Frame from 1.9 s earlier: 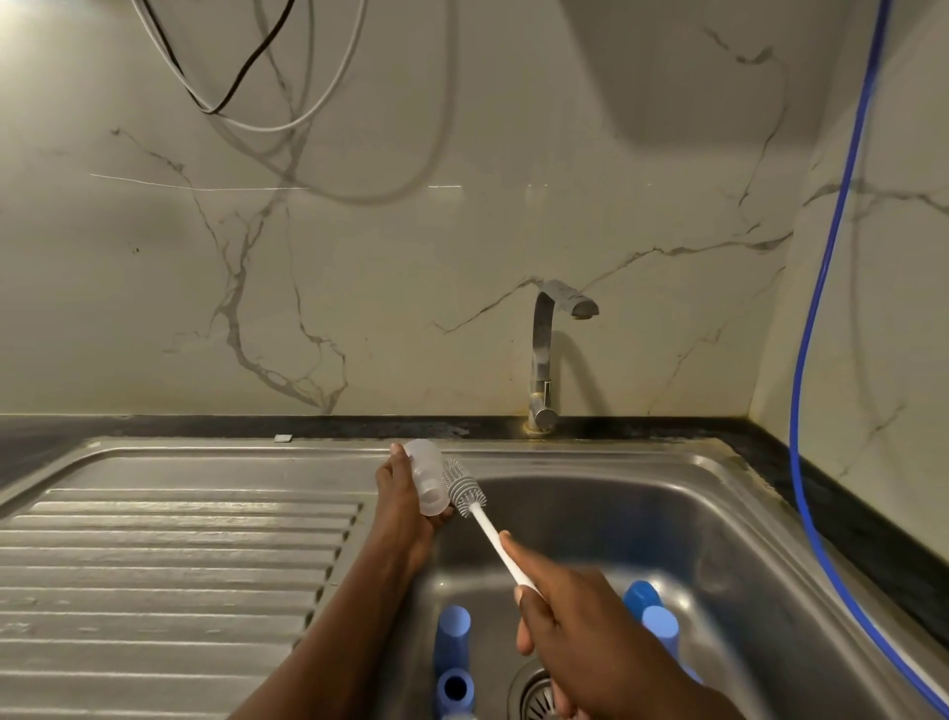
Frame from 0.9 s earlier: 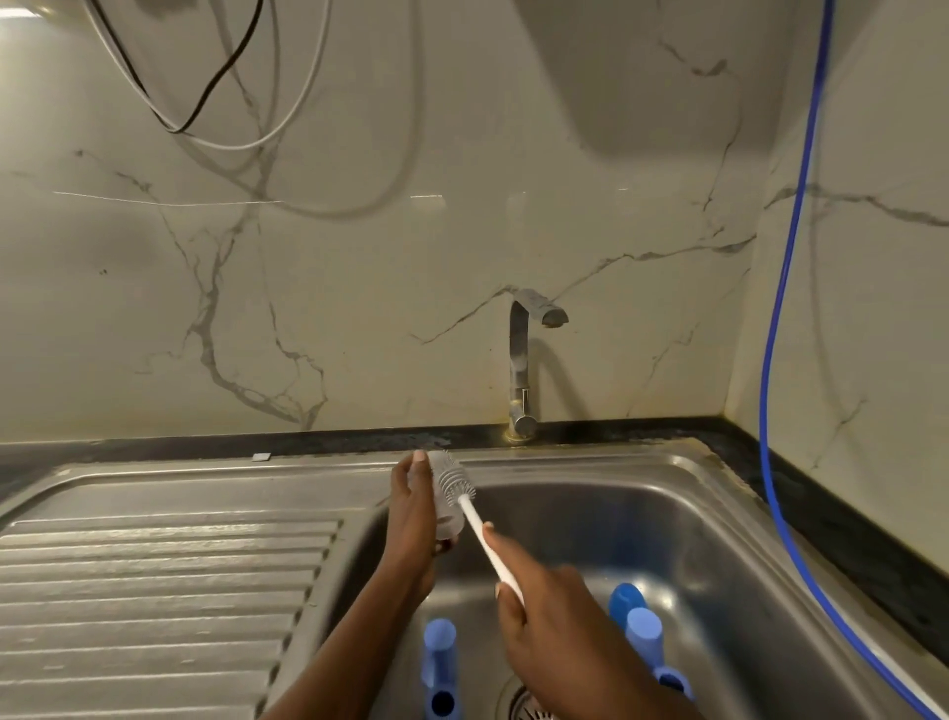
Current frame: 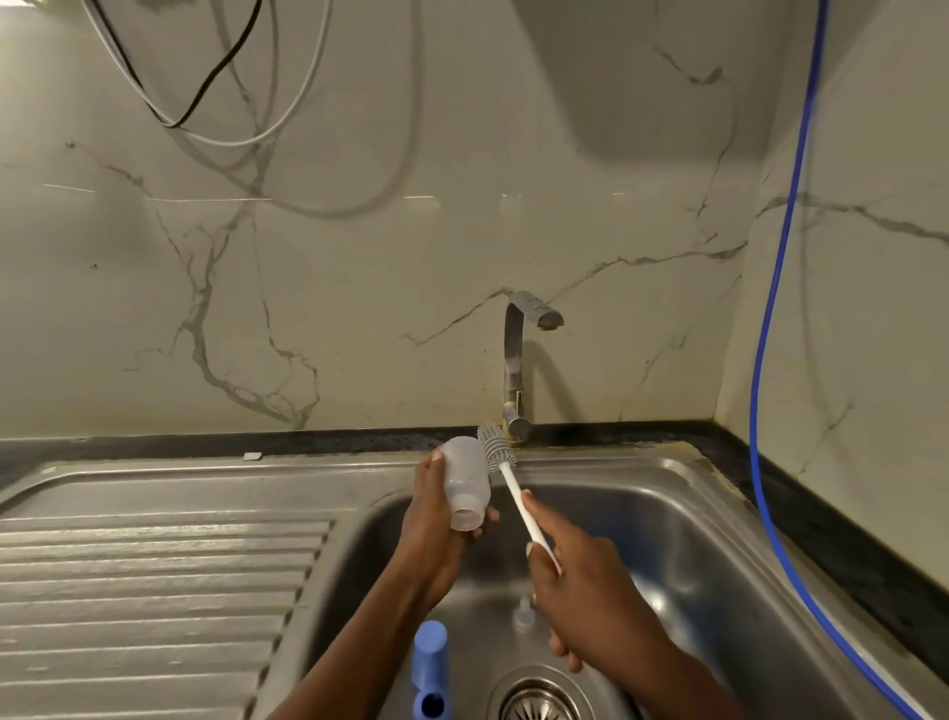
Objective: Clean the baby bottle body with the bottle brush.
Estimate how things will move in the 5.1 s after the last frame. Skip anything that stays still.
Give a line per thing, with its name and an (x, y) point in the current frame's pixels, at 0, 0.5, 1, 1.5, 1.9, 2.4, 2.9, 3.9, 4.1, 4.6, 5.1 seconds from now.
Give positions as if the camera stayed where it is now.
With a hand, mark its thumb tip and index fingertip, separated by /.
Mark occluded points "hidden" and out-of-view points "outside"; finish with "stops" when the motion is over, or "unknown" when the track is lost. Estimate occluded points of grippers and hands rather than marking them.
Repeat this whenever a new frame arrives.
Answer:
small clear baby bottle with a colorful print: (466, 481) (422, 486) (482, 496) (422, 491) (444, 492) (477, 501) (430, 491) (443, 494) (476, 493) (426, 496) (500, 497)
white bottle brush with grey bristles: (532, 527) (497, 571) (541, 527) (492, 569) (505, 548) (522, 522) (478, 570) (490, 539) (527, 516) (483, 571) (543, 517)
left hand: (445, 454)/(463, 461) (403, 463)/(424, 469) (480, 477)/(478, 478) (403, 452)/(420, 466) (427, 458)/(441, 459) (459, 461)/(484, 475) (405, 460)/(440, 470) (422, 451)/(459, 466) (482, 460)/(495, 470) (411, 468)/(418, 461) (497, 475)/(500, 462)
right hand: (532, 539)/(514, 479) (496, 577)/(476, 508) (537, 536)/(522, 476) (494, 551)/(493, 487) (507, 544)/(509, 480) (523, 527)/(518, 462) (474, 578)/(458, 506) (488, 553)/(466, 478) (521, 530)/(507, 460) (483, 576)/(461, 507) (535, 522)/(527, 463)

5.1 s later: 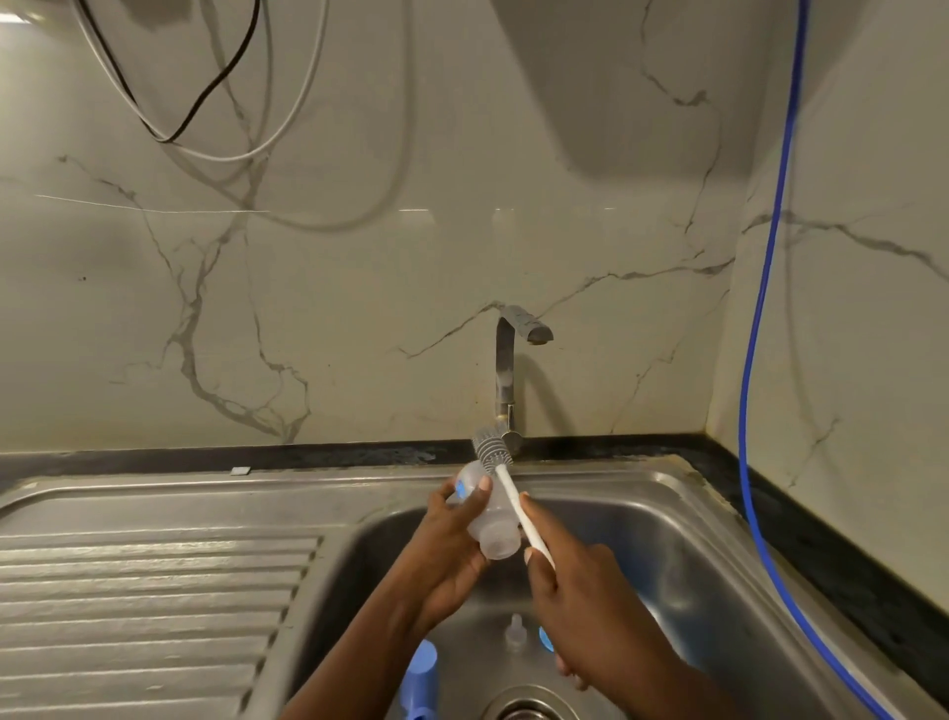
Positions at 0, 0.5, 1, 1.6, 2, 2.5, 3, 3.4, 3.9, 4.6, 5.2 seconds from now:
small clear baby bottle with a colorful print: (489, 512) (442, 508) (412, 507) (460, 499) (421, 492) (435, 485) (454, 493) (464, 504) (469, 505) (455, 513) (471, 518)
white bottle brush with grey bristles: (532, 533) (486, 556) (477, 589) (525, 545) (483, 573) (512, 559) (529, 543) (533, 547) (528, 551) (520, 562) (535, 553)
left hand: (486, 490)/(489, 477) (424, 483)/(448, 490) (380, 472)/(420, 485) (460, 467)/(484, 485) (401, 467)/(442, 479) (425, 465)/(461, 474) (483, 518)/(458, 470) (480, 536)/(468, 475) (478, 536)/(463, 471) (469, 539)/(456, 476) (484, 542)/(472, 480)
right hand: (524, 539)/(516, 478) (487, 567)/(472, 496) (478, 603)/(453, 531) (520, 556)/(509, 480) (480, 583)/(467, 508) (512, 569)/(502, 497) (522, 556)/(505, 492) (526, 562)/(515, 493) (523, 566)/(512, 491) (520, 578)/(503, 506) (536, 563)/(516, 505)

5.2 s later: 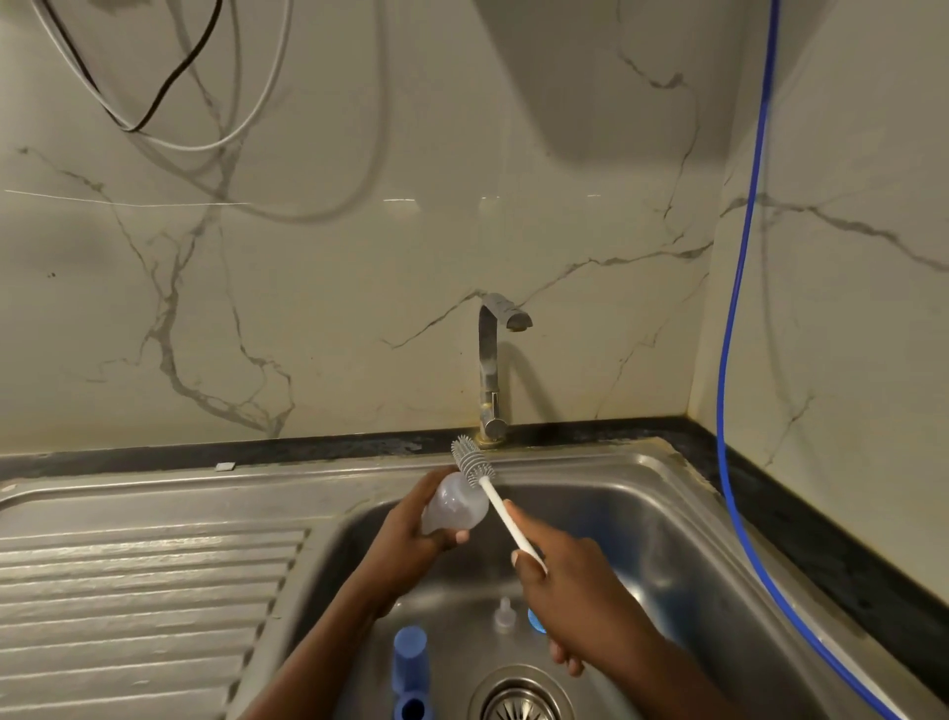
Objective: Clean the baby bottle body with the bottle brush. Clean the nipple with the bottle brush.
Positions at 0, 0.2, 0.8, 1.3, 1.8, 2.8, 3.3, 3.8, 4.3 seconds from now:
small clear baby bottle with a colorful print: (455, 505) (433, 509) (475, 584) (476, 600) (472, 601) (462, 603) stops
white bottle brush with grey bristles: (519, 536) (538, 526) (584, 562) (580, 570) (586, 562) (524, 537) (501, 548) (504, 552) (505, 562)
clear bottle nipple: (504, 615) (504, 615) (504, 615) (504, 615) (470, 583) (386, 507) (374, 503) (381, 511) (388, 524)
left hand: (470, 528)/(457, 467) (455, 520)/(428, 476) (478, 600)/(470, 529) (476, 622)/(473, 544) (521, 587)/(517, 560) (369, 501)/(387, 514) (367, 492)/(385, 496) (378, 500)/(395, 500) (389, 510)/(406, 513)
right hand: (520, 545)/(499, 490) (540, 551)/(521, 519) (604, 589)/(600, 603) (600, 595)/(607, 609) (599, 586)/(606, 599) (549, 561)/(539, 559) (530, 575)/(527, 579) (528, 577)/(525, 574) (532, 579)/(531, 586)

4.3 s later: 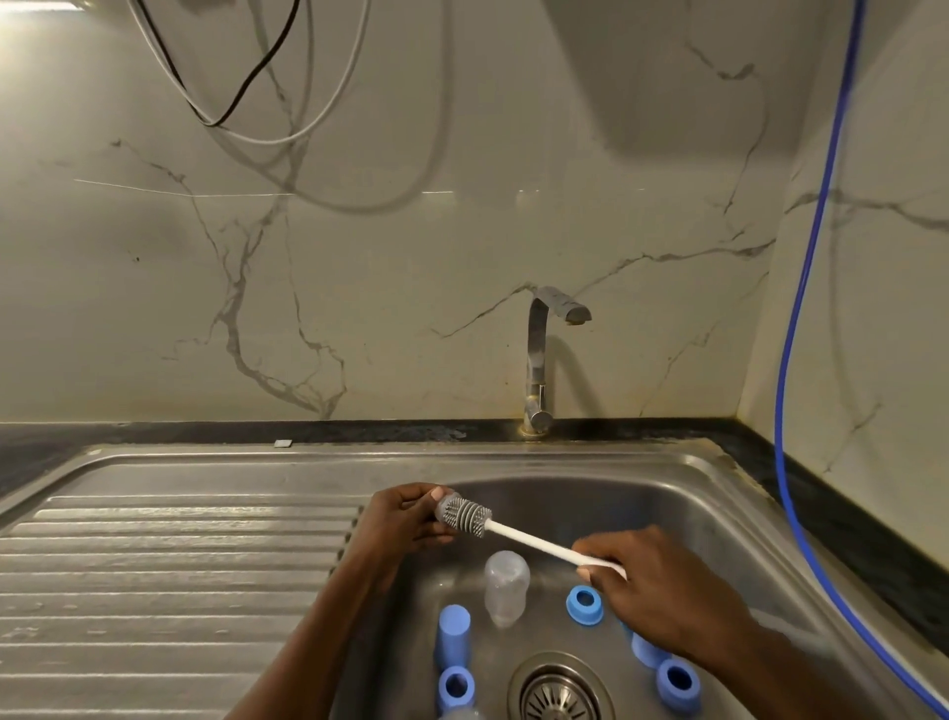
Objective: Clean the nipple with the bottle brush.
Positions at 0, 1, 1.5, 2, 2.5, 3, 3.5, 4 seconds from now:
white bottle brush with grey bristles: (555, 549) (528, 554) (537, 569) (522, 552) (523, 538) (510, 559) (517, 574) (519, 565)
clear bottle nipple: (440, 506) (421, 487) (426, 504) (424, 488) (418, 485) (426, 485) (414, 481) (410, 480)
left hand: (439, 493)/(455, 497) (413, 469)/(430, 471) (424, 483)/(440, 491) (421, 474)/(433, 476) (414, 470)/(427, 470) (419, 467)/(434, 468) (407, 459)/(426, 460) (405, 458)/(420, 459)
right hand: (583, 568)/(580, 575) (539, 578)/(572, 580) (567, 571)/(560, 614) (538, 571)/(558, 592) (553, 539)/(565, 545) (524, 570)/(528, 602) (533, 578)/(516, 619) (542, 565)/(538, 603)

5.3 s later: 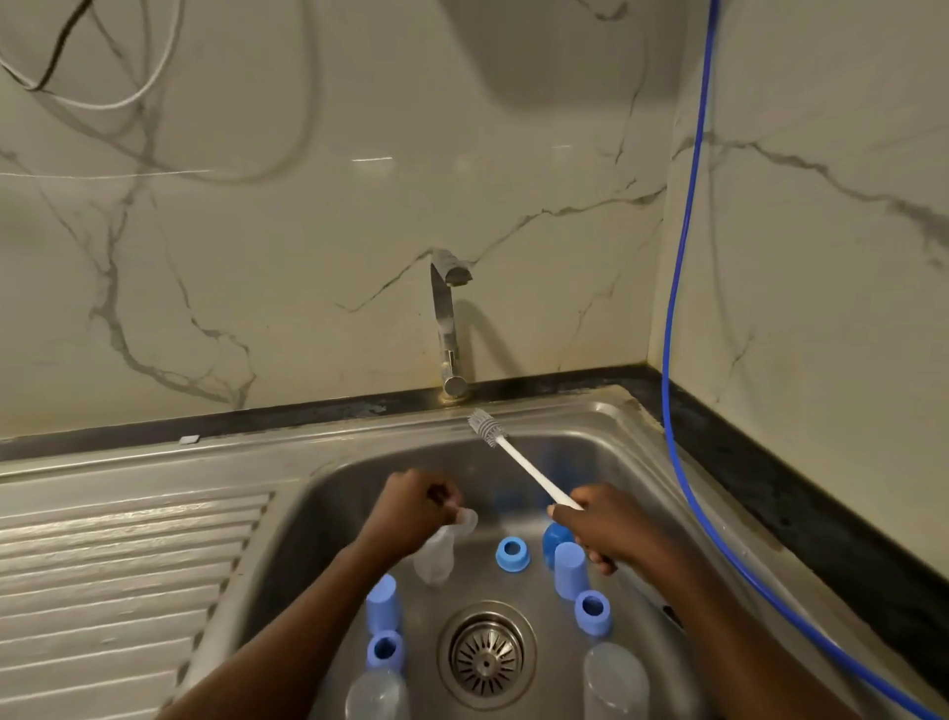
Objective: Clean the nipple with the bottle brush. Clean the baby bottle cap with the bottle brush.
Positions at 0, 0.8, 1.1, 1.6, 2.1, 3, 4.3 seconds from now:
white bottle brush with grey bristles: (546, 484) (546, 475) (547, 473) (518, 462) (453, 482) (437, 487) (427, 486)
clear bottle nipple: (463, 520) hidden hidden (463, 566) stops
bright blue bottle ring cap: (513, 554) (513, 554) (520, 555) (403, 445) (360, 446) (377, 446) (378, 439)
left hand: (455, 514)/(458, 508) (479, 563)/(494, 518) (515, 561)/(523, 525) (406, 449)/(411, 434) (344, 444)/(359, 437) (362, 442)/(382, 451) (346, 438)/(370, 441)
right hand: (552, 508)/(573, 521) (547, 494)/(570, 513) (547, 492)/(568, 509) (530, 481)/(550, 511) (465, 503)/(448, 477) (415, 488)/(433, 457) (447, 483)/(435, 460)

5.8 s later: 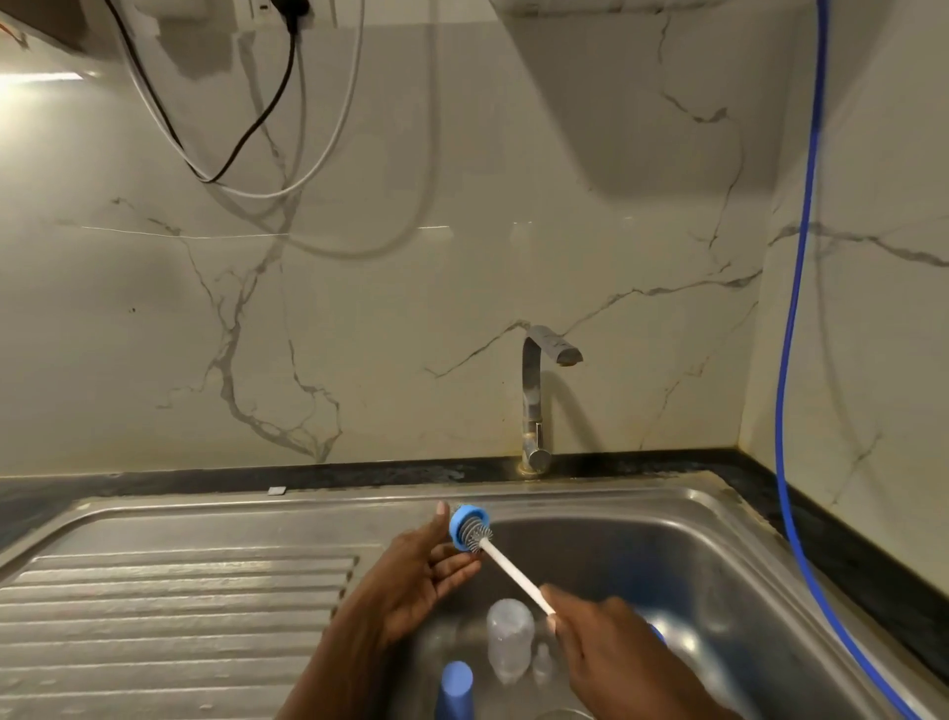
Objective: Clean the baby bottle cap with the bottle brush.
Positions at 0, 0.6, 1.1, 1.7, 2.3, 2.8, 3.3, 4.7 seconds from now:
white bottle brush with grey bristles: (528, 586) (533, 584) (521, 583) (512, 591) (517, 602) (548, 574) (529, 572) hidden
bright blue bottle ring cap: (470, 527) (474, 526) (465, 514) (451, 506) (439, 511) (424, 513) (459, 515) (455, 511)
left hand: (449, 510)/(467, 530) (450, 513)/(466, 526) (447, 525)/(454, 517) (454, 518)/(465, 503) (430, 499)/(463, 495) (415, 498)/(430, 498) (455, 522)/(455, 505) (448, 512)/(460, 496)
right hand: (546, 593)/(532, 572) (554, 586)/(538, 558) (495, 595)/(496, 610) (513, 588)/(487, 610) (524, 598)/(484, 625) (551, 592)/(529, 600) (541, 585)/(523, 558) unknown

